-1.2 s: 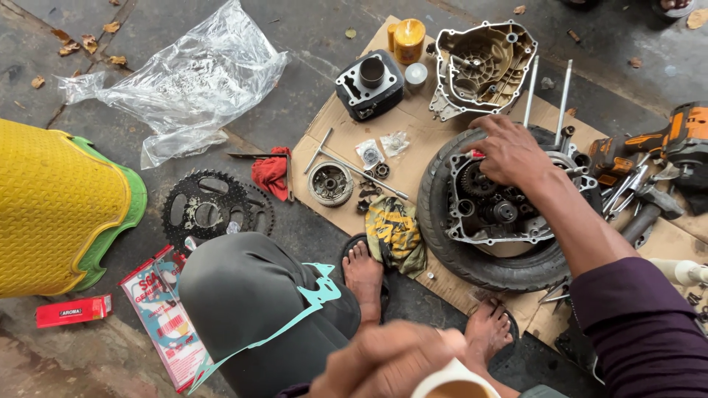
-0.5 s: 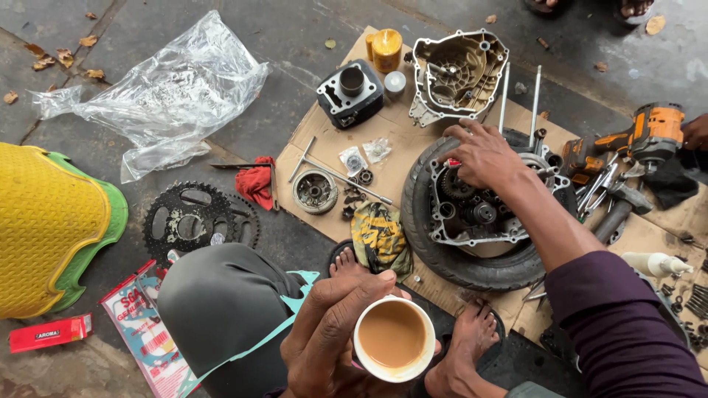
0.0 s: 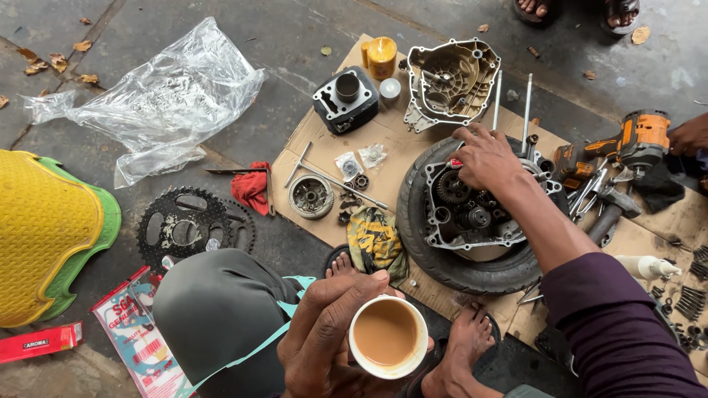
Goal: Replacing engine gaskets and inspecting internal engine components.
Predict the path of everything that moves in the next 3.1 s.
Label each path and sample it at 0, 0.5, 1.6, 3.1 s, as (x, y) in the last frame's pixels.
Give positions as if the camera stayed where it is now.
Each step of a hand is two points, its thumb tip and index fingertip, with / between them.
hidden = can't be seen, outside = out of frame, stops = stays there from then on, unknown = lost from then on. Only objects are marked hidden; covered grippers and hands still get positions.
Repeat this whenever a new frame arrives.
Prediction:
white paper cup of tea: (388, 336) (395, 329) (395, 323) (387, 325)
red and white sealant tube: (456, 164) (456, 165) (464, 155) (468, 151)
right hand: (471, 170)/(449, 160) (472, 172)/(447, 163) (479, 166)/(462, 155) (483, 162)/(457, 149)

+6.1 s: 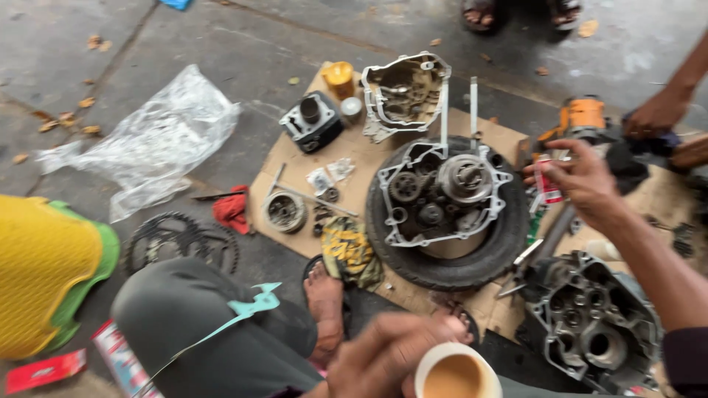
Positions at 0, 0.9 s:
red and white sealant tube: (548, 181) (545, 200)
right hand: (545, 164)/(550, 146) (534, 184)/(530, 172)

